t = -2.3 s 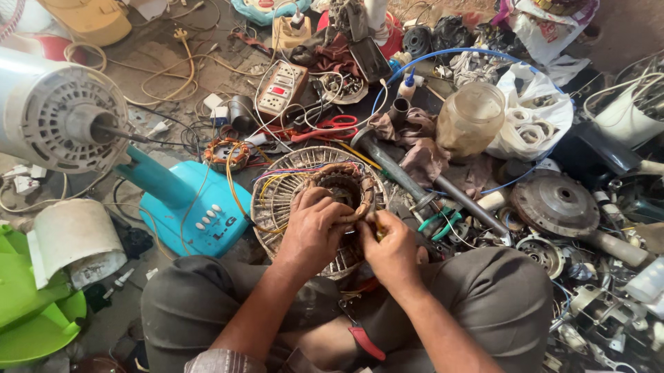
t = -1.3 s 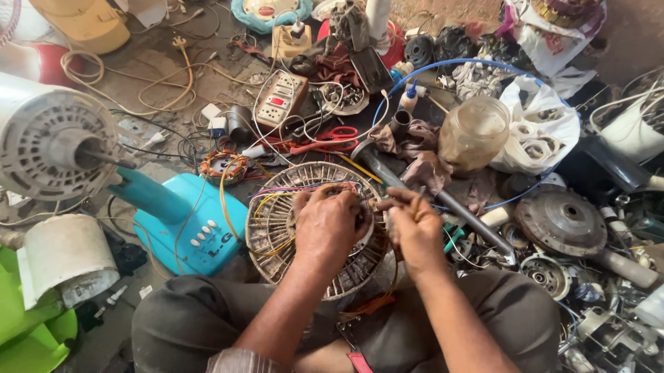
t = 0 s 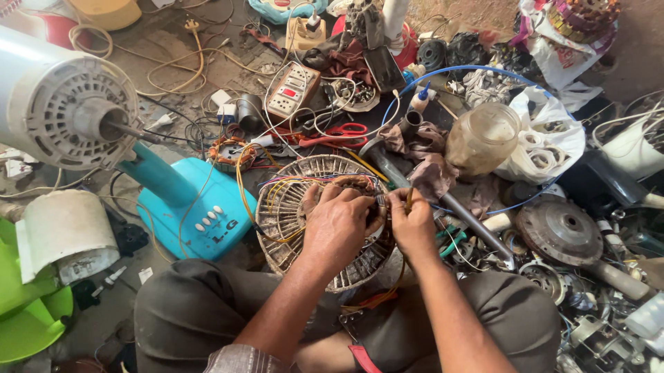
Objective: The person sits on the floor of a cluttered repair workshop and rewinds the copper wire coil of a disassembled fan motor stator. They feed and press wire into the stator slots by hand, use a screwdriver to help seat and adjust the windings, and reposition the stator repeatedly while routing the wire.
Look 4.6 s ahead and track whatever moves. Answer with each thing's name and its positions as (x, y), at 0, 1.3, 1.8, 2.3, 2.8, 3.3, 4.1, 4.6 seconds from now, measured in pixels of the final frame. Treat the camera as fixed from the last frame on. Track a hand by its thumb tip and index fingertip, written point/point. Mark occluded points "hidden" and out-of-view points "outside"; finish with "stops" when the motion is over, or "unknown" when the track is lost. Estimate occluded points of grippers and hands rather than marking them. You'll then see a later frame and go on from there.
fan motor stator with copper windings: (349, 205) (351, 205) (355, 205) (353, 207) (331, 217) (328, 212) (330, 221) (329, 226)
yellow-handled screwdriver: (409, 199) (410, 236) (398, 249) (393, 245) (362, 184) (346, 169) (344, 193) (352, 201)
left hand: (380, 216)/(372, 204) (376, 242)/(370, 223) (358, 247)/(363, 227) (359, 241)/(362, 227) (321, 186)/(335, 197) (315, 179)/(328, 191) (301, 174)/(322, 197) (307, 176)/(324, 199)
right hand: (391, 195)/(391, 199) (399, 239)/(400, 217) (385, 243)/(388, 239) (376, 237)/(381, 235) (349, 198)/(349, 192) (334, 188)/(331, 180) (365, 205)/(334, 188) (379, 208)/(352, 196)

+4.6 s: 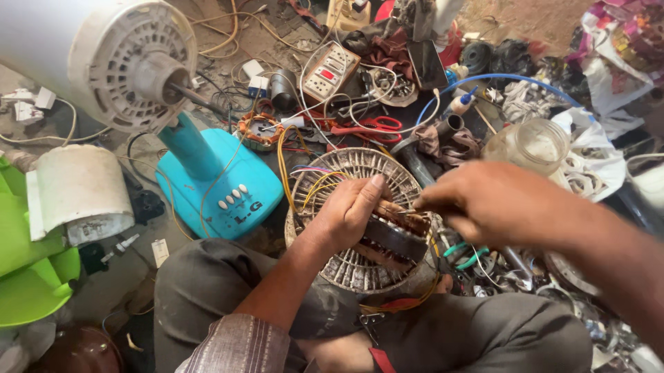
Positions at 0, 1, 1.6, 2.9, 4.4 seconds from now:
fan motor stator with copper windings: (392, 234) (407, 232) (414, 234) (395, 208) (380, 194)
yellow-handled screwdriver: (420, 211) (447, 215) (426, 220) hidden hidden
red-handled pliers: (379, 353) (379, 353) (379, 353) (372, 348) (524, 139)
left hand: (379, 177)/(385, 203) (398, 168)/(401, 200) (402, 208)/(395, 226) (388, 187)/(394, 180) (371, 170)/(379, 167)
right hand: (452, 224)/(420, 205) (434, 219)/(441, 213) (430, 238)/(443, 229) outside/(384, 304) (475, 165)/(456, 151)

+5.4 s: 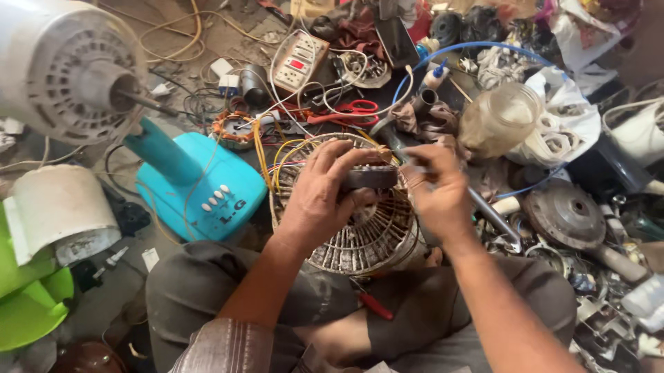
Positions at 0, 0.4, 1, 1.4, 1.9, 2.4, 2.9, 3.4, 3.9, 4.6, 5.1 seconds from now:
fan motor stator with copper windings: (362, 176) (365, 167) (362, 169) (362, 171) (360, 174) (359, 187) (353, 210) (354, 179) (351, 181) (350, 208) (349, 208)
yellow-handled screwdriver: hidden hidden hidden (441, 167) (397, 154) (498, 106) (415, 231) (400, 176) (398, 177) (378, 252) (375, 256)
left hand: (370, 200)/(366, 157) (371, 185)/(370, 148) (369, 192)/(364, 151) (360, 192)/(359, 153) (362, 199)/(347, 162) (350, 234)/(349, 199) (334, 251)/(346, 234) (330, 162)/(331, 156) (323, 171)/(325, 164) (339, 233)/(310, 207) (320, 229)/(311, 226)
right hand: (405, 171)/(410, 156) (395, 212)/(390, 216) (403, 182)/(398, 195) (441, 150)/(440, 134) (384, 163)/(394, 158) (477, 93)/(482, 103) (383, 233)/(392, 206) (371, 185)/(380, 154) (370, 190)/(381, 155) (368, 252)/(369, 224) (367, 257)/(370, 226)

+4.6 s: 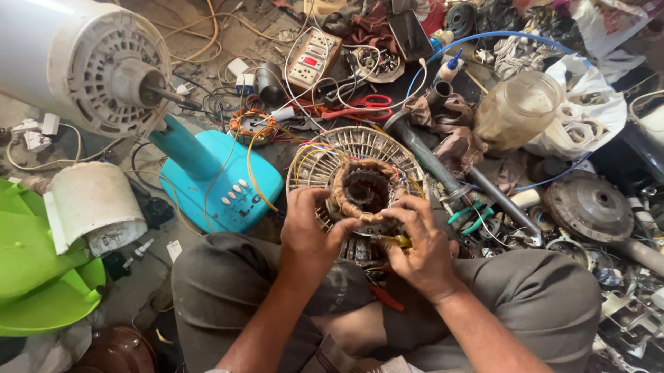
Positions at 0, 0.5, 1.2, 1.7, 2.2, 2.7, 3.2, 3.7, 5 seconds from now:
fan motor stator with copper windings: (366, 196) (366, 197) (365, 193) (355, 195) (355, 195) (354, 199) (361, 195) (371, 182) (392, 172)
yellow-handled screwdriver: (395, 240) (392, 244) (367, 235) (368, 188) (365, 190) (373, 186) (371, 220) (405, 198) (420, 187)
left hand: (356, 221)/(327, 196) (337, 217)/(328, 214) (341, 198)/(336, 189) (317, 202)/(320, 192) (341, 226)/(338, 210) (330, 216)/(321, 212) (335, 218)/(330, 213) (351, 191)/(344, 187) (395, 173)/(384, 162)
right hand: (384, 241)/(386, 211) (384, 245)/(387, 214) (357, 228)/(356, 190) (347, 200)/(352, 195) (344, 203)/(346, 199) (356, 207)/(348, 179) (360, 230)/(356, 212) (383, 210)/(378, 196) (424, 202)/(416, 174)

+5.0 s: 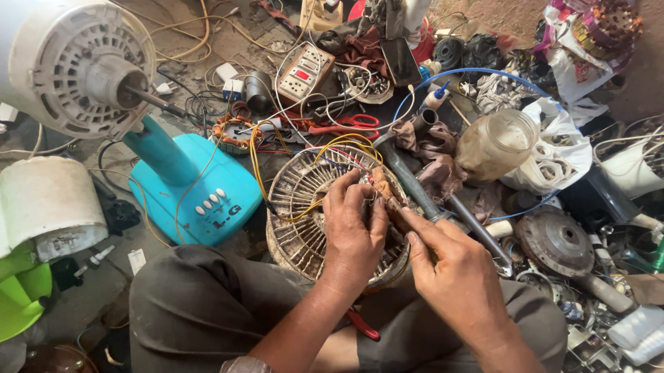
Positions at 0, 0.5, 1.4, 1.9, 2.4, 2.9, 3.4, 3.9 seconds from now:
fan motor stator with copper windings: (378, 201) (380, 200) (385, 196) (386, 199) (375, 204) (376, 211) (398, 215) (395, 215)
yellow-handled screwdriver: (406, 221) (410, 219) (424, 225) (417, 211) (453, 209) (424, 206) (443, 242) (433, 236)
left hand: (380, 202)/(370, 190) (386, 206)/(380, 190) (382, 203)/(380, 175) (387, 210)/(387, 176) (353, 212)/(348, 184) (384, 229)/(356, 184) (411, 240)/(391, 193) (410, 243)/(390, 197)
right hand: (408, 236)/(402, 207) (405, 225)/(400, 201) (436, 214)/(419, 202) (432, 212)/(422, 200) (429, 204)/(432, 181) (400, 210)/(395, 203) (437, 249)/(437, 220) (433, 246)/(428, 221)

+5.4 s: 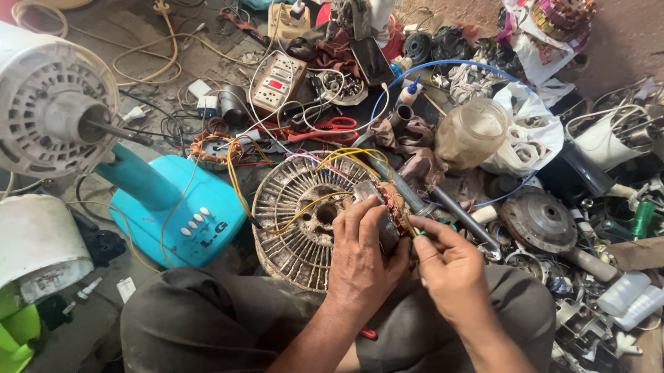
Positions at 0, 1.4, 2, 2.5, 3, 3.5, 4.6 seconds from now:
fan motor stator with copper windings: (382, 214) (385, 217) (387, 221) (390, 221) stops
yellow-handled screwdriver: (416, 232) (445, 212) (471, 196) (436, 228) (452, 236) (439, 221) (421, 222)
left hand: (402, 244)/(380, 205) (396, 242)/(378, 205) (397, 254)/(382, 218) (402, 255)/(389, 219) (400, 258)/(393, 220) (400, 261)/(394, 209) (395, 245)/(398, 214)
right hand: (420, 237)/(414, 218) (431, 198)/(426, 201) (461, 191)/(449, 207) (429, 235)/(427, 221) (464, 206)/(457, 212) (420, 224)/(416, 219) (399, 230)/(397, 235)

